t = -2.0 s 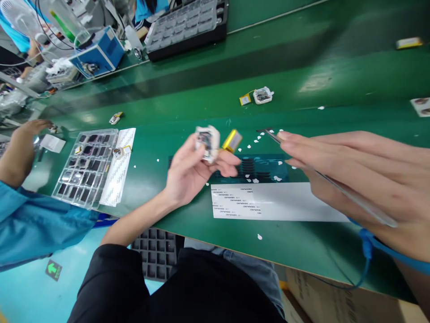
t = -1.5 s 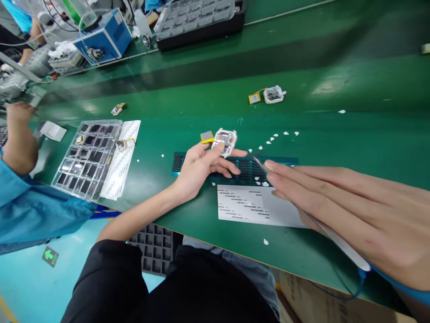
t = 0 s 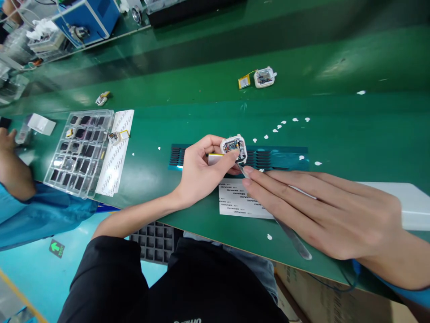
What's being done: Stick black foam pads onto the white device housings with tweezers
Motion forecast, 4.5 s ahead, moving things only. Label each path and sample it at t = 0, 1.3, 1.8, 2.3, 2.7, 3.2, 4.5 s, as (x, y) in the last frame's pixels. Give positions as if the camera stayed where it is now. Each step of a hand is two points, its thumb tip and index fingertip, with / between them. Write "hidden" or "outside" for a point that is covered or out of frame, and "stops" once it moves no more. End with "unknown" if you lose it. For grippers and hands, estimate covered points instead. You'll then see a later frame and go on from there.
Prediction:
metal tweezers: (274, 214) (303, 199) (294, 199) (250, 164) (356, 205) (313, 187) hidden
white device housing with battery: (233, 149) (244, 139) (182, 72) (172, 78) stops
white device housing with battery: (264, 77) (264, 77) (264, 77) (265, 63) hidden (268, 174) (261, 181)
left hand: (245, 150)/(233, 148) (248, 151)/(232, 131) (184, 91)/(180, 78) (237, 80)/(239, 76) (266, 99)/(240, 104) (288, 166)/(253, 156) (277, 182)/(270, 175)
right hand: (267, 198)/(245, 188) (281, 177)/(272, 165) (292, 180)/(265, 174) (284, 179)/(253, 175) (325, 170)/(303, 149) (280, 168)/(278, 171) (299, 172)/(273, 164)

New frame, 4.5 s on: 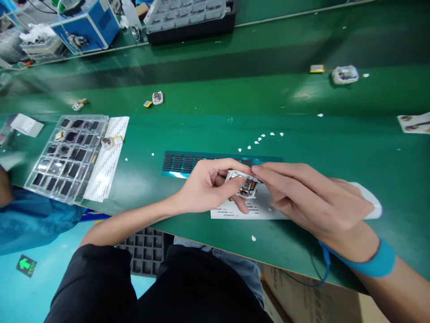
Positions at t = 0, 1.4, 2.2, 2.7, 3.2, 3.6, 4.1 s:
metal tweezers: hidden hidden hidden (277, 162) (286, 168) (292, 172) (277, 177)
white device housing with battery: (243, 185) (241, 180) (247, 184) (244, 183) (249, 184) (250, 193) (252, 194)
left hand: (256, 186)/(252, 180) (248, 181)/(237, 180) (252, 185)/(241, 181) (254, 188)/(241, 181) (258, 187)/(249, 181) (239, 195)/(248, 196) (242, 195)/(249, 197)

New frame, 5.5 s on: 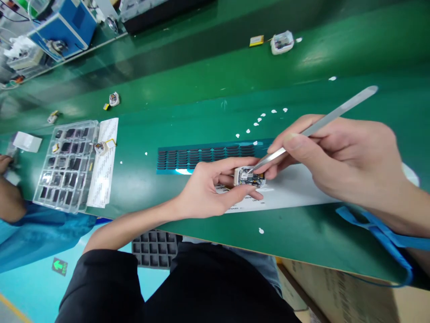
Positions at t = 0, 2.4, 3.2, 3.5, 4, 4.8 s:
metal tweezers: (312, 128) hidden (318, 197) (281, 204) (276, 209) (286, 203)
white device housing with battery: (249, 177) (269, 184) (221, 140) (209, 139) (209, 145) (215, 135)
left hand: (260, 191)/(263, 165) (252, 179)/(257, 178) (223, 134)/(219, 141) (220, 135)/(204, 147) (228, 140)/(206, 154) (230, 143)/(218, 129)

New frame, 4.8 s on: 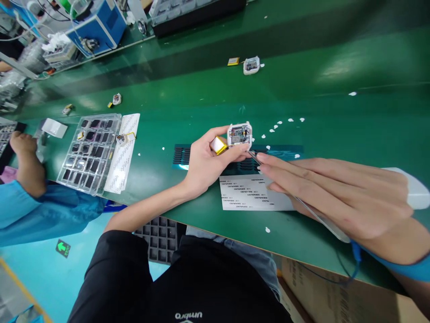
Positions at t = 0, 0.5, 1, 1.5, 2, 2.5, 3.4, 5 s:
metal tweezers: (299, 199) (295, 200) (296, 196) (315, 170) (291, 186) (299, 176) (300, 164) (288, 169)
white device housing with battery: (240, 135) (205, 119) (172, 104) stops
white device housing with battery: (251, 66) (251, 66) (252, 62) (284, 176) (253, 169) (252, 170) (249, 170) (257, 180)
left hand: (249, 145)/(237, 132) (194, 91)/(197, 74) (239, 74)/(243, 69) (278, 168)/(263, 155) (259, 173)/(259, 160) (259, 173)/(257, 166) (261, 173)/(257, 162) (265, 183)/(256, 169)
right hand: (274, 181)/(258, 167) (272, 178)/(262, 175) (276, 177)/(265, 175) (287, 157)/(279, 154) (269, 168)/(266, 170) (284, 165)/(268, 168) (302, 153)/(278, 138) (260, 170)/(260, 176)

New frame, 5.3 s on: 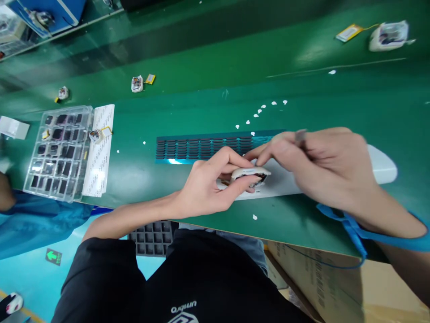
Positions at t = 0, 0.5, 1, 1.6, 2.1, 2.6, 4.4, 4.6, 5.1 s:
metal tweezers: (296, 141) (286, 152) (280, 159) (338, 113) (324, 115) (327, 118) (335, 136) (346, 135) (315, 188)
white device housing with battery: (251, 176) (243, 180) (244, 180) (247, 180) (254, 172) (254, 169) (263, 182) (287, 199) (222, 122)
left hand: (260, 179)/(248, 173) (241, 182)/(245, 180) (242, 182)/(246, 179) (258, 180)/(257, 175) (266, 191)/(272, 165) (264, 185)/(271, 161) (255, 176)/(259, 167) (259, 196)/(265, 203) (222, 121)/(216, 131)

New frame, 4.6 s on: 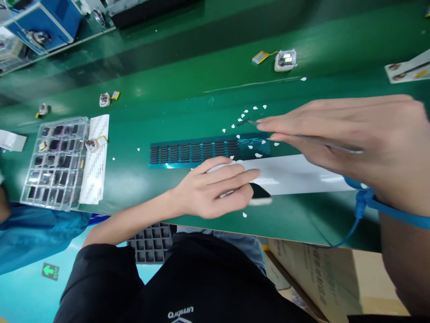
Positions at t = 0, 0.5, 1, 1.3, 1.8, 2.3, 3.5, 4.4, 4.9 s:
metal tweezers: (306, 136) (281, 184) (256, 193) (253, 193) (249, 193) (250, 195) (270, 181) (272, 182) (225, 149)
white device housing with battery: (255, 194) (202, 130) (195, 135) (197, 138) (197, 138) (197, 139) (200, 132) (148, 91) (148, 91)
left hand: (243, 194)/(249, 200) (205, 128)/(202, 137) (208, 135)/(190, 147) (212, 138)/(193, 150) (207, 139)/(194, 150) (205, 138)/(193, 151) (215, 143)/(208, 136) unknown
right hand: (281, 138)/(257, 131) (287, 189)/(239, 173) (264, 185)/(221, 183) (255, 177)/(221, 168) (244, 178)/(218, 169) (238, 181)/(216, 174) (254, 169)/(234, 156) (250, 163)/(231, 153) (255, 180)/(231, 155)

